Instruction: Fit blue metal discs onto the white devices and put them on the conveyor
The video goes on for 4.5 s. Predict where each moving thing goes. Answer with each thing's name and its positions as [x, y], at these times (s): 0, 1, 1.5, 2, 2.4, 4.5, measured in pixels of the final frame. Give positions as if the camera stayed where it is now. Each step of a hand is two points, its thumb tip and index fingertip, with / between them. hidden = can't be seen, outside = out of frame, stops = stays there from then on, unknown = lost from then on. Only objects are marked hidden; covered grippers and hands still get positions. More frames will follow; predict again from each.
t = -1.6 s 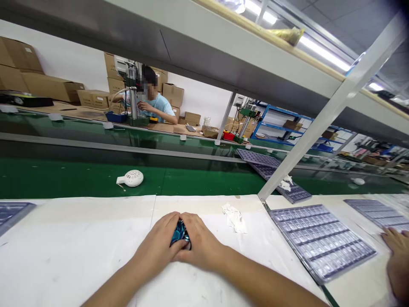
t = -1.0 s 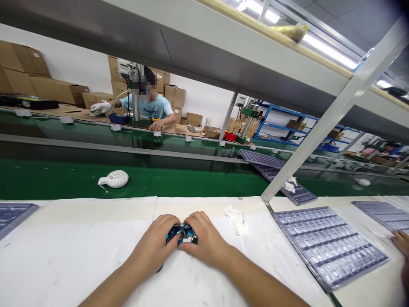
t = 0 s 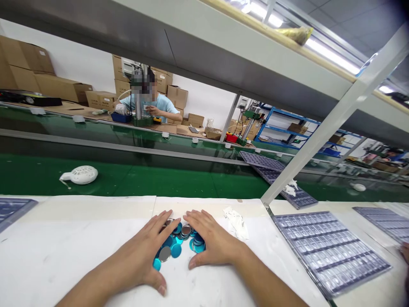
pile of blue metal discs: [178, 241] [183, 234] [181, 226] [184, 232] [186, 233] [191, 242]
left hand: [164, 295]/[177, 221] [186, 240]/[180, 208] [184, 234]/[188, 210] [181, 212]/[185, 214] [187, 213]/[189, 217] [194, 241]/[201, 224]
right hand: [187, 271]/[183, 217] [173, 265]/[177, 215] [176, 259]/[177, 215] [176, 254]/[177, 218] [182, 247]/[182, 222] [334, 210]/[343, 211]

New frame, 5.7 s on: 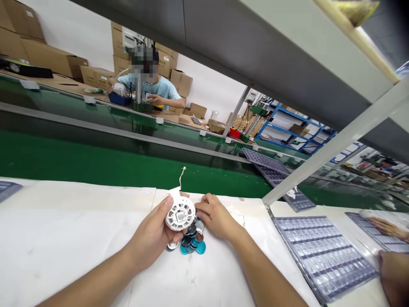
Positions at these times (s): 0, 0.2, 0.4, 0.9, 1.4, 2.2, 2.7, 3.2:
blue metal disc: hidden hidden [196, 217] [210, 206] [200, 210] [196, 210] [193, 211] [192, 209]
left hand: [175, 194]/[187, 196] [175, 195]/[185, 194] [177, 196]/[187, 196] [186, 210]/[184, 198] [190, 215]/[186, 201] [188, 211]/[182, 200] [191, 214]/[182, 201] [188, 211]/[180, 196]
right hand: [199, 212]/[191, 210] [197, 216]/[191, 214] [198, 214]/[199, 214] [213, 209]/[208, 206] [209, 215]/[200, 205] [207, 221]/[197, 205] [206, 224]/[194, 206] [202, 229]/[193, 203]

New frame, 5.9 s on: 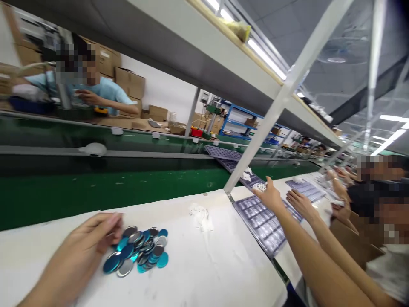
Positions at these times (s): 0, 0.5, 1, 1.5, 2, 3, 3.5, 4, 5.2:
white round vented device: [259, 187] [91, 240] [94, 227] [104, 231] [113, 237] [95, 257] [95, 216] [95, 202] [38, 155]
white round vented device: hidden hidden [260, 205] [260, 205] [260, 205] [260, 205] [260, 205] hidden [138, 228]
blue metal disc: hidden hidden [161, 227] [154, 234] [144, 240] [137, 259] hidden hidden hidden
right hand: [253, 189]/[261, 178] [155, 222]/[148, 213] [163, 230]/[161, 230] [153, 230]/[153, 236] [150, 239]/[147, 240] [130, 265]/[135, 240] [160, 248]/[162, 210] [260, 196]/[271, 192] [163, 231]/[167, 231]

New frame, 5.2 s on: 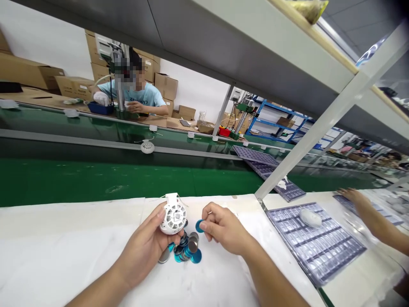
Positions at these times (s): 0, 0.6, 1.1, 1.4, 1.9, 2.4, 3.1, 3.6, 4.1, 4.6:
white round vented device: [173, 217] [182, 225] [182, 231] [185, 240] [185, 249] [189, 241] [197, 244] [196, 237] [197, 235] [175, 149]
blue metal disc: [200, 226] [190, 230] [185, 235] [188, 248] [184, 264] [185, 260] [190, 264] [190, 247] [188, 238] hidden
left hand: [169, 208]/[179, 205] [179, 218]/[183, 207] [187, 229]/[184, 210] [187, 239]/[185, 220] [185, 250]/[184, 219] unknown
right hand: [200, 225]/[203, 226] [191, 231]/[192, 228] [187, 231]/[186, 219] [188, 248]/[181, 230] [192, 276]/[183, 235] [182, 275]/[186, 221] [190, 277]/[190, 223] [191, 256]/[187, 227] [189, 249]/[188, 226] [306, 223]/[326, 219]

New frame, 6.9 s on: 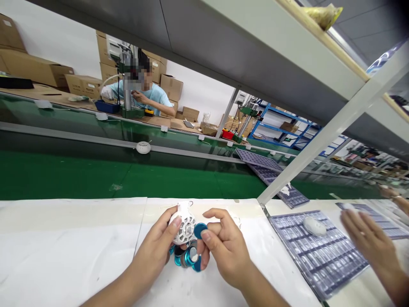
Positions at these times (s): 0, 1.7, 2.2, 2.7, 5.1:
white round vented device: [314, 226] [317, 223] [191, 217] [162, 206] hidden
white round vented device: [183, 227] hidden [16, 140] stops
white round vented device: hidden hidden [319, 226] [319, 226] [315, 217]
blue metal disc: [200, 230] hidden [160, 157] hidden hidden
right hand: [203, 231]/[200, 224] [306, 230]/[330, 226] [187, 227]/[205, 191] [185, 233]/[183, 232] [313, 212]/[324, 211]

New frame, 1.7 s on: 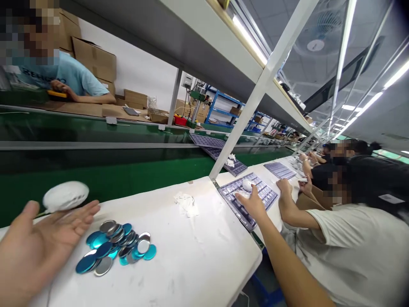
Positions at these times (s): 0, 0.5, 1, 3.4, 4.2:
white round vented device: [247, 185] [118, 220] [72, 220] hidden [46, 147]
white round vented device: hidden [244, 187] [244, 187] [249, 182] [46, 225]
right hand: [241, 192]/[255, 185] [121, 231]/[145, 186] [130, 236]/[128, 236] [246, 178]/[253, 175] [121, 246]/[107, 245]

